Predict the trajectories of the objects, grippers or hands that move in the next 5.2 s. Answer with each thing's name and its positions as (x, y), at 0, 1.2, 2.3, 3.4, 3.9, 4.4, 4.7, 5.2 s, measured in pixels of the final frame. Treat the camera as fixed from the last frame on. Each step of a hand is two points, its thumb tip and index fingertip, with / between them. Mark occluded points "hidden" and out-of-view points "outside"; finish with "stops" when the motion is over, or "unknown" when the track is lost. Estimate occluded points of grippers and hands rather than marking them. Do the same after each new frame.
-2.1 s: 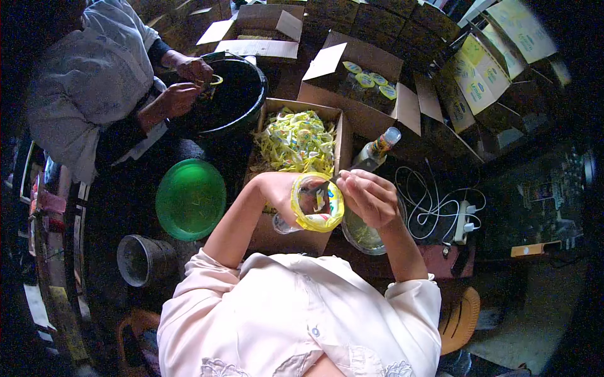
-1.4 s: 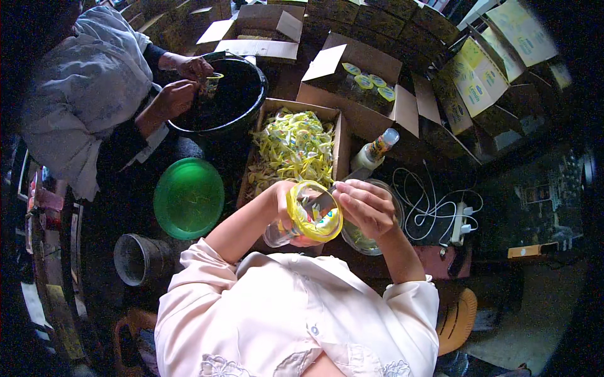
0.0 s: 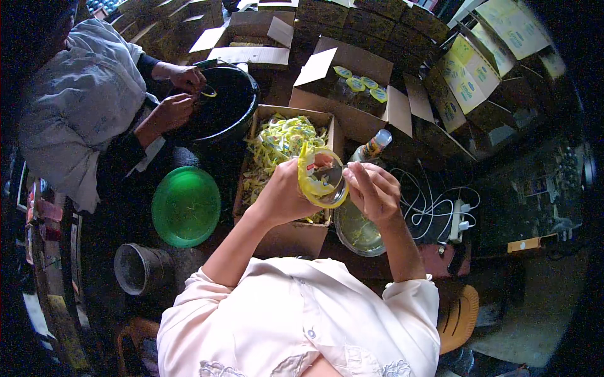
clear plastic cup with yellow rim: (320, 178) (319, 184) (314, 190) (295, 172) (305, 187) (310, 189) (312, 184) (313, 182)
small metal knife blade: (333, 174) (331, 184) (329, 182) (346, 153) (324, 172) stops
left hand: (329, 198)/(328, 164) (315, 215)/(333, 183) (303, 223)/(323, 215) (293, 199)/(300, 150) (308, 210)/(304, 160) (313, 214)/(313, 166) (313, 215)/(317, 163) (312, 214)/(320, 168)
right hand: (350, 182)/(350, 162) (345, 191)/(342, 178) (340, 186)/(338, 177) (356, 163)/(354, 153) (337, 179)/(331, 177) (335, 187)/(328, 179) (334, 179)/(330, 176) (332, 180)/(330, 176)

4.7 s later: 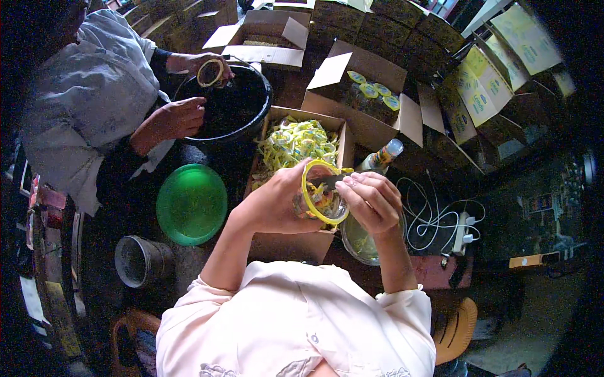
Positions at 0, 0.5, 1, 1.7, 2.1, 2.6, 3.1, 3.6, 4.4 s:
clear plastic cup with yellow rim: (323, 192) (324, 190) (323, 187) (311, 185) (296, 178) (282, 161) (277, 164) (278, 159) (277, 167)
small metal knife blade: (333, 181) (333, 183) (327, 180) (359, 153) (334, 166) (311, 174) (329, 158) (319, 161) (310, 167)
left hand: (322, 224)/(329, 172) (321, 222)/(332, 176) (322, 219)/(335, 176) (313, 222)/(323, 170) (295, 195)/(295, 153) (294, 179)/(294, 125) (281, 188)/(281, 142) (293, 187)/(276, 134) (296, 190)/(277, 148)
right hand: (345, 189)/(342, 186) (343, 189)/(342, 186) (343, 193)/(341, 184) (361, 156)/(367, 151) (345, 175)/(343, 158) (311, 179)/(316, 171) (337, 171)/(342, 154) (316, 176)/(325, 168) (306, 183)/(314, 174)

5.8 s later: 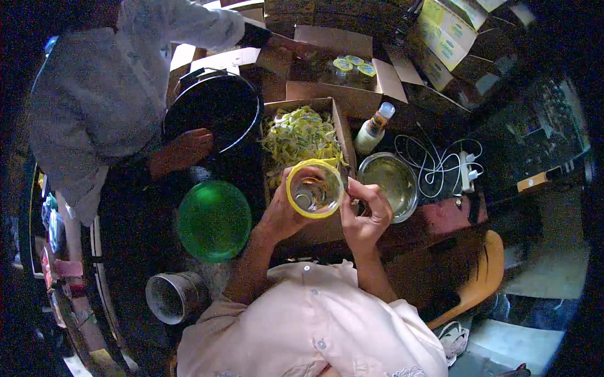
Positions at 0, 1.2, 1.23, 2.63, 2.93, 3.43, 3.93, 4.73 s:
clear plastic cup with yellow rim: (314, 189) (341, 179) (341, 177) (330, 166) (331, 165) (332, 167) (326, 155) (328, 152)
small metal knife blade: (345, 178) (360, 152) (360, 151) (353, 140) (352, 141) (351, 140) (354, 140) (352, 126)
left hand: (328, 209)/(311, 170) (356, 205)/(346, 155) (357, 204)/(347, 154) (348, 186)/(330, 145) (347, 187)/(330, 150) (346, 189)/(333, 142) (349, 170)/(324, 137) (344, 175)/(327, 133)
right hand: (345, 192)/(349, 181) (365, 168)/(368, 154) (365, 166)/(368, 153) (357, 155)/(359, 145) (354, 152)/(358, 143) (356, 155)/(356, 142) (357, 152)/(361, 144) (355, 139)/(357, 128)

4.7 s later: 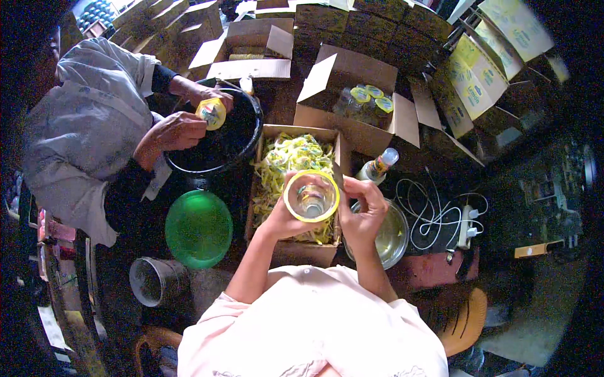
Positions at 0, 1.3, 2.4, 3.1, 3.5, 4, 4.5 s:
clear plastic cup with yellow rim: (311, 196) (307, 198) (308, 205) (312, 211) (308, 196) (307, 193) (309, 201)
small metal knife blade: (339, 177) (330, 180) (332, 188) (333, 188) (337, 191) (337, 196) (339, 197)
left hand: (323, 221)/(314, 177) (317, 222)/(309, 183) (318, 223)/(305, 181) (320, 237)/(316, 189) (326, 219)/(313, 175) (327, 212)/(303, 175) (325, 225)/(307, 183)
right hand: (339, 191)/(343, 181) (331, 195)/(335, 184) (338, 200)/(339, 193) (336, 203)/(338, 192) (337, 204)/(342, 198) stops

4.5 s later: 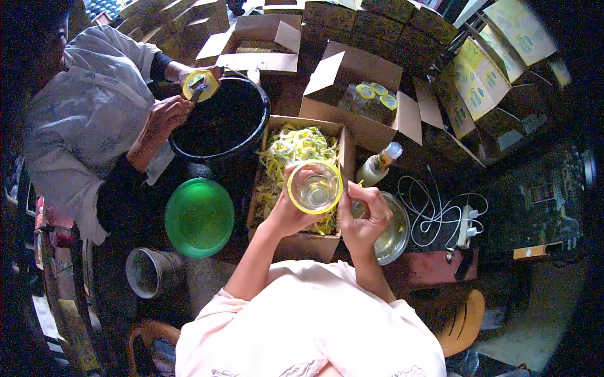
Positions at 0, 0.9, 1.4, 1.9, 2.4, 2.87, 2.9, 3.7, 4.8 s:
small metal knife blade: (345, 183) (340, 173) (342, 180) (340, 176) (341, 168) (342, 183) (342, 183) (342, 181) (342, 176)
left hand: (329, 213)/(313, 169) (329, 219)/(324, 177) (329, 204)/(314, 165) (331, 207)/(306, 160) (332, 214)/(312, 163) (330, 210)/(306, 161) stops
right hand: (343, 194)/(349, 186) (343, 188)/(346, 178) (343, 193)/(348, 183) (341, 190)/(345, 183) (342, 183)/(345, 173) (342, 195)/(348, 186) (342, 195)/(347, 187) (341, 195)/(346, 185) (343, 190)/(347, 181)

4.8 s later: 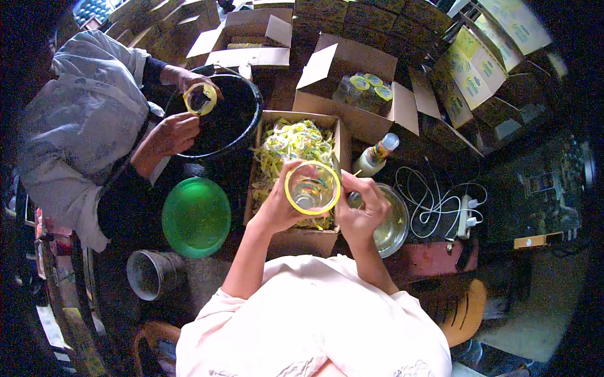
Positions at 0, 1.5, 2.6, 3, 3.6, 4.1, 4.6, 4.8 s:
clear plastic cup with yellow rim: (312, 188) (305, 181) (311, 189) (310, 190) (304, 192) (298, 184) (303, 185) (308, 190)
small metal knife blade: (338, 171) (337, 176) (343, 180) (339, 177) (329, 173) (330, 182) (334, 177) (335, 171)
left hand: (324, 214)/(302, 161) (324, 203)/(302, 159) (326, 214)/(317, 170) (324, 217)/(316, 171) (325, 217)/(317, 176) (325, 210)/(307, 165) (328, 209)/(308, 167) (330, 217)/(314, 169)
right hand: (340, 185)/(344, 176) (333, 192)/(342, 183) (343, 191)/(348, 183) (342, 192)/(345, 182) (333, 188)/(335, 179) (329, 195)/(337, 189) (329, 192)/(338, 183) (333, 186)/(340, 176)

